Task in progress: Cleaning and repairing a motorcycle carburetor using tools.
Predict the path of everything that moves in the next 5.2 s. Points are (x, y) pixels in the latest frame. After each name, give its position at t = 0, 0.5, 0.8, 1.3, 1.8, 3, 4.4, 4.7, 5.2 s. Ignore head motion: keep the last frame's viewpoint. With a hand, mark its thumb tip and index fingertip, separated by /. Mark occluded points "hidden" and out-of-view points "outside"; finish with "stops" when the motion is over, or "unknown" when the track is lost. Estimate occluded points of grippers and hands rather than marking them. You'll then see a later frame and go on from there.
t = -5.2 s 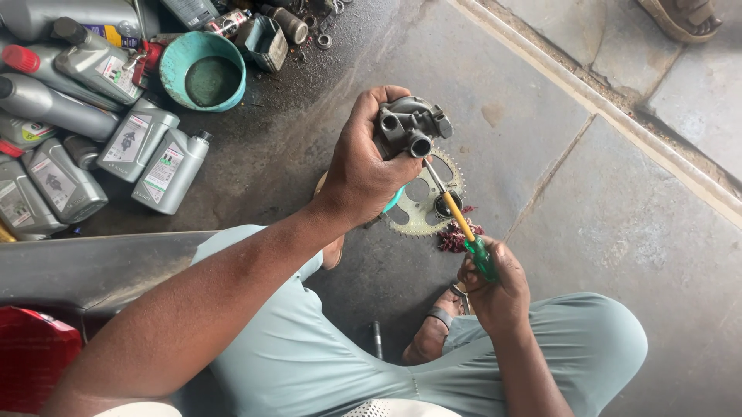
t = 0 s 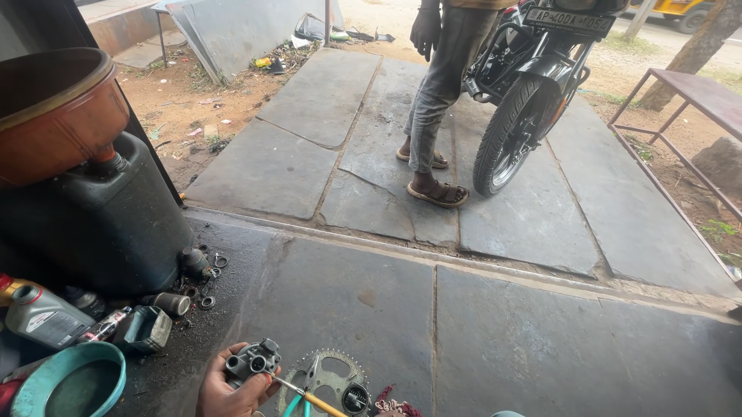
grey metal carburetor body: (253, 363) (249, 362) (252, 364) (257, 360) (269, 352) (275, 346) (286, 359) (299, 376) (304, 375)
green-handled yellow screwdriver: hidden hidden hidden (345, 413) (357, 407) (417, 351) (379, 345) (382, 359) (386, 352)
left hand: (262, 367)/(242, 349) (258, 367)/(239, 350) (261, 368)/(242, 350) (275, 373)/(256, 338) (280, 370)/(264, 335) (284, 359)/(276, 338) (313, 367)/(283, 343) (324, 382)/(295, 363) (329, 384)/(301, 360)

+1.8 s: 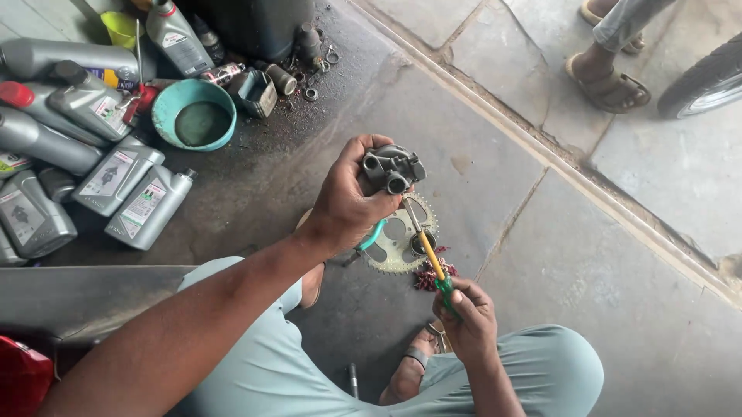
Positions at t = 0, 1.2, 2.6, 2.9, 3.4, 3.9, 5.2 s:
grey metal carburetor body: (391, 169) (395, 165) (401, 184) (402, 205) (407, 207) stops
green-handled yellow screwdriver: (431, 256) (519, 243) (491, 219) (494, 237) (502, 233) (505, 227) (498, 233)
left hand: (396, 193)/(391, 148) (400, 184)/(396, 157) (427, 207)/(401, 166) (427, 225)/(402, 190) (429, 230)/(408, 191) (436, 229)/(410, 186) (429, 232)/(408, 189)
right hand: (458, 297)/(449, 282) (528, 250)/(505, 252) (448, 221)/(451, 218) (449, 240)/(455, 229) (449, 242)/(452, 226) (449, 242)/(450, 229) (437, 238)/(443, 221)

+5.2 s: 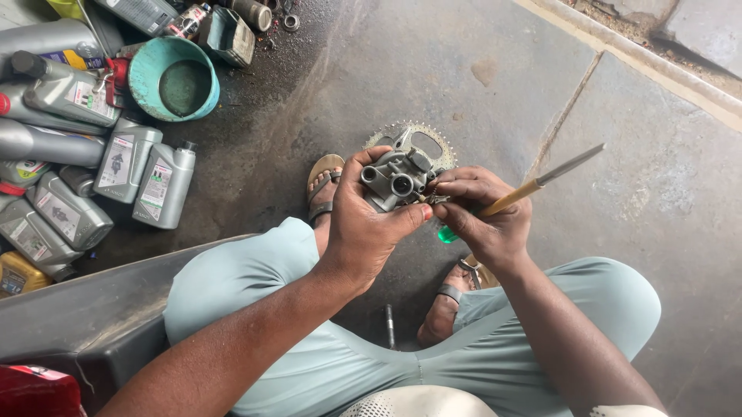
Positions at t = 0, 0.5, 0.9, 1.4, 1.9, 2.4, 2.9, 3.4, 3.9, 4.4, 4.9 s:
grey metal carburetor body: (397, 178) (393, 177) (390, 175) (397, 183) (387, 183) (383, 183) (365, 162) (249, 67) (263, 75) (266, 79) (269, 79)
green-handled yellow screwdriver: (514, 197) (530, 198) (521, 194) (504, 194) (471, 193) (461, 195) (516, 160) (431, 152) (439, 150) (425, 145) (421, 144)
small brass screw with spring: (438, 199) (436, 188) (433, 196) (424, 202) hidden hidden hidden hidden hidden hidden hidden
left hand: (424, 208)/(394, 155) (415, 203)/(391, 154) (413, 201)/(388, 153) (419, 207)/(389, 155) (417, 202)/(384, 153) (408, 203)/(377, 161) (398, 184)/(364, 140) (296, 78)/(230, 40) (311, 87)/(244, 48) (305, 88)/(248, 51) (307, 91)/(252, 52)
right hand: (436, 211)/(442, 190) (451, 204)/(454, 191) (445, 208)/(449, 195) (432, 212)/(433, 202) (417, 206)/(422, 195) (413, 205)/(413, 199) (479, 151)/(475, 123) (457, 196)/(455, 137) (511, 210)/(542, 186) (493, 199)/(516, 176) (488, 198)/(510, 175)

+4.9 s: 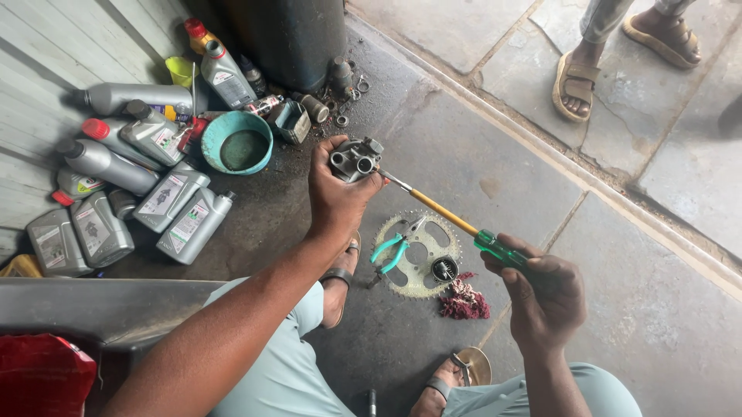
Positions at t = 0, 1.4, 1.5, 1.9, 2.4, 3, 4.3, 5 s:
grey metal carburetor body: (356, 160) (360, 161) (360, 163) (358, 159) (365, 160) (367, 174) (371, 159) (369, 156)
green-handled yellow screwdriver: (461, 225) (462, 218) (462, 220) (457, 216) (467, 223) (469, 244) (471, 226) (473, 226)
left hand: (381, 173)/(350, 141) (380, 178)/(351, 144) (380, 178)/(352, 144) (377, 174)/(350, 140) (385, 178)/(356, 145) (389, 193)/(366, 156) (391, 179)/(360, 143) (390, 174)/(361, 141)
right hand: (511, 274)/(530, 259) (521, 249)/(519, 241) (521, 252)/(522, 244) (522, 243)/(508, 248) (510, 264)/(531, 259) (497, 289)/(522, 272) (524, 268)/(547, 253) (527, 273)/(549, 257)

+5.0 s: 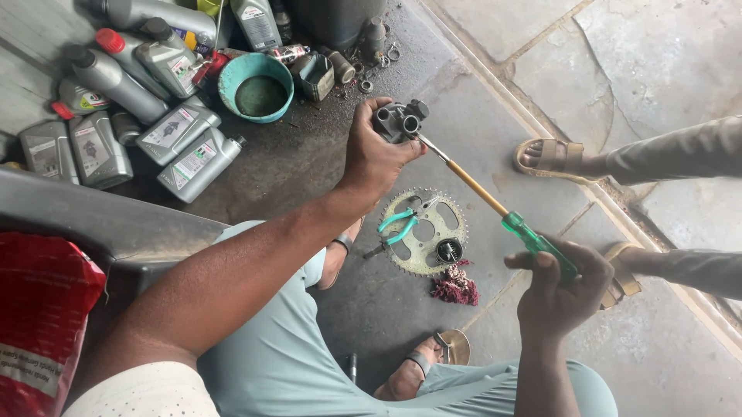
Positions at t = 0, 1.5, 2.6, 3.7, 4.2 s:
right hand: (544, 258)/(568, 246) (543, 251)/(564, 237) (528, 257)/(548, 241) (534, 246)/(559, 227) (539, 248)/(549, 237)

